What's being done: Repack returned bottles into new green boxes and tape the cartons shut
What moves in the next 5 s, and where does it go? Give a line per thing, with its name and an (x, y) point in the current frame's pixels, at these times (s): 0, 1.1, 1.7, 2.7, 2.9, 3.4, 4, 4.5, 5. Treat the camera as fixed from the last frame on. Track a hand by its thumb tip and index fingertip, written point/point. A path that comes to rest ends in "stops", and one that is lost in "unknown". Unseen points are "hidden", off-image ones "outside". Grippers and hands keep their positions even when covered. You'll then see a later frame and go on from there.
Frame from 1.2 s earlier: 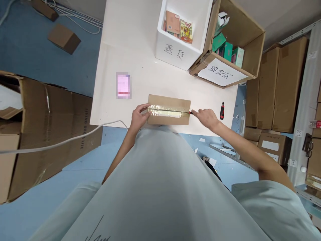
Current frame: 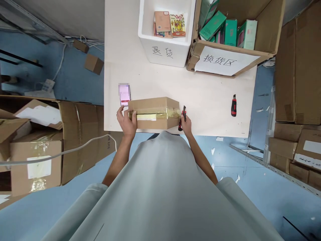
small brown cardboard carton: (154, 113) (179, 110) (178, 111) (178, 110) (178, 109) (177, 108) (176, 109) stops
red and black utility knife: (182, 118) (171, 122) (164, 118) (200, 120) (207, 116) (200, 112) (199, 112) (198, 115) (199, 125)
left hand: (136, 111)/(133, 110) (166, 103)/(168, 98) (166, 105)/(167, 100) (167, 103)/(169, 96) (189, 110)/(192, 105) (193, 109)/(195, 108) (193, 108)/(195, 108) (192, 109)/(196, 107) (189, 111)/(193, 109)
right hand: (182, 114)/(180, 119) (169, 125)/(171, 113) (162, 122)/(165, 112) (197, 125)/(200, 118) (205, 119)/(204, 116) (201, 116)/(201, 107) (200, 119)/(199, 104) (194, 123)/(194, 106) (199, 134)/(199, 120)

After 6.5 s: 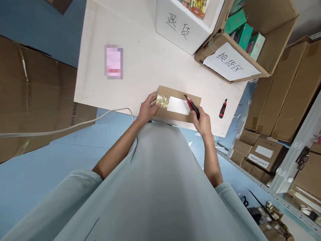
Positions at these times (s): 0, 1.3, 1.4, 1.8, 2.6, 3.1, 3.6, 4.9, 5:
small brown cardboard carton: (178, 105) (177, 105) (177, 104) (177, 106) (174, 105) (165, 104) (178, 97) stops
red and black utility knife: (193, 107) (165, 103) (166, 103) (199, 112) (195, 112) (193, 114) (206, 104) (166, 99) (166, 99)
left hand: (162, 104)/(158, 91) (162, 104)/(161, 97) (162, 104)/(160, 96) (163, 104)/(159, 96) (159, 103)/(156, 95) (143, 97)/(138, 91) (161, 103)/(161, 97) (170, 88)/(170, 81) (170, 89)/(171, 82)
right hand: (193, 111)/(192, 107) (176, 109)/(164, 98) (178, 109)/(167, 99) (205, 116)/(197, 110) (196, 113)/(192, 111) (189, 113)/(187, 110) (203, 107)/(202, 99) (166, 106)/(170, 96) (168, 108)/(170, 96)

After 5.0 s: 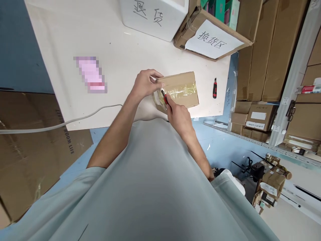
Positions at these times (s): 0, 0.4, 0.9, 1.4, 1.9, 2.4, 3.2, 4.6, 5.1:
small brown cardboard carton: (176, 92) (178, 97) (177, 94) (180, 95) (178, 97) (180, 96) (179, 94) (167, 101) (157, 100)
red and black utility knife: (165, 98) (170, 114) (177, 122) (189, 119) (183, 108) (207, 103) (212, 94) (206, 98) (200, 98)
left hand: (164, 86)/(163, 79) (165, 91)/(165, 84) (162, 85)/(163, 79) (165, 87)/(163, 81) (168, 86)/(162, 82) (176, 85)/(169, 78) (197, 94)/(196, 95) (169, 103)/(171, 97) (139, 106)/(136, 99)
right hand: (170, 106)/(168, 94) (174, 121)/(171, 107) (175, 125)/(171, 113) (185, 126)/(177, 114) (178, 113)/(170, 104) (196, 109)/(192, 98) (198, 109)/(199, 92) (199, 103)/(202, 98) (183, 100)/(179, 99)

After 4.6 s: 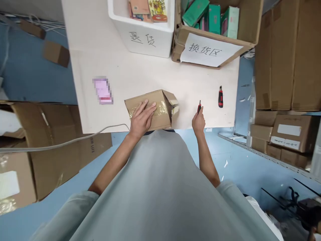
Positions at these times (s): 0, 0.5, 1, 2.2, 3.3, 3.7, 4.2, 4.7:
small brown cardboard carton: (151, 111) (142, 110) (163, 103) (165, 110) (162, 108) (163, 110) stops
red and black utility knife: (199, 108) (192, 109) stops
left hand: (152, 113)/(156, 108) (120, 116)/(122, 110) (140, 106)/(141, 101) (149, 120)/(154, 114) (145, 115)/(146, 106) (144, 112)/(142, 101) (149, 111)/(143, 98) (146, 108)/(143, 98)
right hand: (197, 113)/(202, 107) (179, 110)/(176, 109) (189, 109)/(185, 109) (177, 116)/(181, 106) (173, 95)/(171, 94) (181, 106)/(176, 101) (185, 113)/(184, 106) (186, 114)/(186, 106)

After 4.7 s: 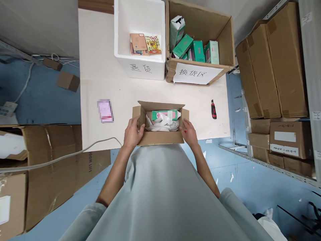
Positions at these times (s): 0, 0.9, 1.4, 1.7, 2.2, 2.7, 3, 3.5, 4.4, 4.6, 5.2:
small brown cardboard carton: (161, 124) (159, 124) (159, 124) (159, 124) (159, 124) (159, 124) (159, 124) (159, 123) (138, 96) stops
green product box: (165, 116) (163, 115) (164, 117) (165, 110) (187, 109) (203, 115) (198, 120) (198, 122) (198, 122) (198, 120) (195, 119)
left hand: (143, 125)/(141, 116) (163, 121)/(165, 113) (160, 120)/(162, 113) (157, 117)/(157, 108) (186, 115)/(179, 107) (191, 121)/(189, 114) (180, 120)/(177, 115) (129, 124)/(117, 117) (105, 101)/(93, 91) (115, 102)/(108, 92) (186, 122)/(184, 118)
right hand: (181, 127)/(181, 120) (171, 115)/(169, 114) (171, 118)/(168, 112) (172, 118)/(181, 103) (173, 123)/(191, 108) (196, 126)/(205, 122) (193, 130)/(200, 125) (187, 125)/(186, 121) (177, 106)/(180, 104) (187, 120)/(196, 116) (194, 123)/(199, 119)

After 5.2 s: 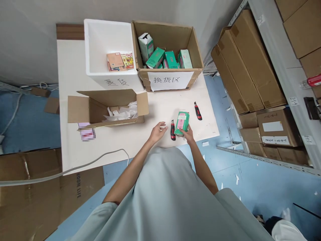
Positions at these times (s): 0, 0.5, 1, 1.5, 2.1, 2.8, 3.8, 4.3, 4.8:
green product box: (182, 123) (166, 126) (166, 120) (172, 123) (172, 124) (168, 126) (167, 129) (170, 129) (159, 124)
white bottle: hidden hidden hidden hidden hidden hidden (187, 126) (188, 127) (194, 115)
left hand: (168, 128)/(166, 124) (166, 114)/(161, 113) (165, 110)/(161, 111) (172, 118)/(160, 106) (164, 123)/(151, 107) (159, 126)/(157, 122) (160, 128)/(157, 125) (161, 128)/(161, 126) (152, 127)/(151, 127)
right hand: (179, 128)/(184, 123) (172, 134)/(168, 124) (172, 138)/(178, 119) (176, 138)/(177, 129) (185, 131)/(187, 117) (188, 124)/(184, 121) (184, 132)/(182, 125) (183, 131)/(185, 126) (205, 111)/(206, 109)

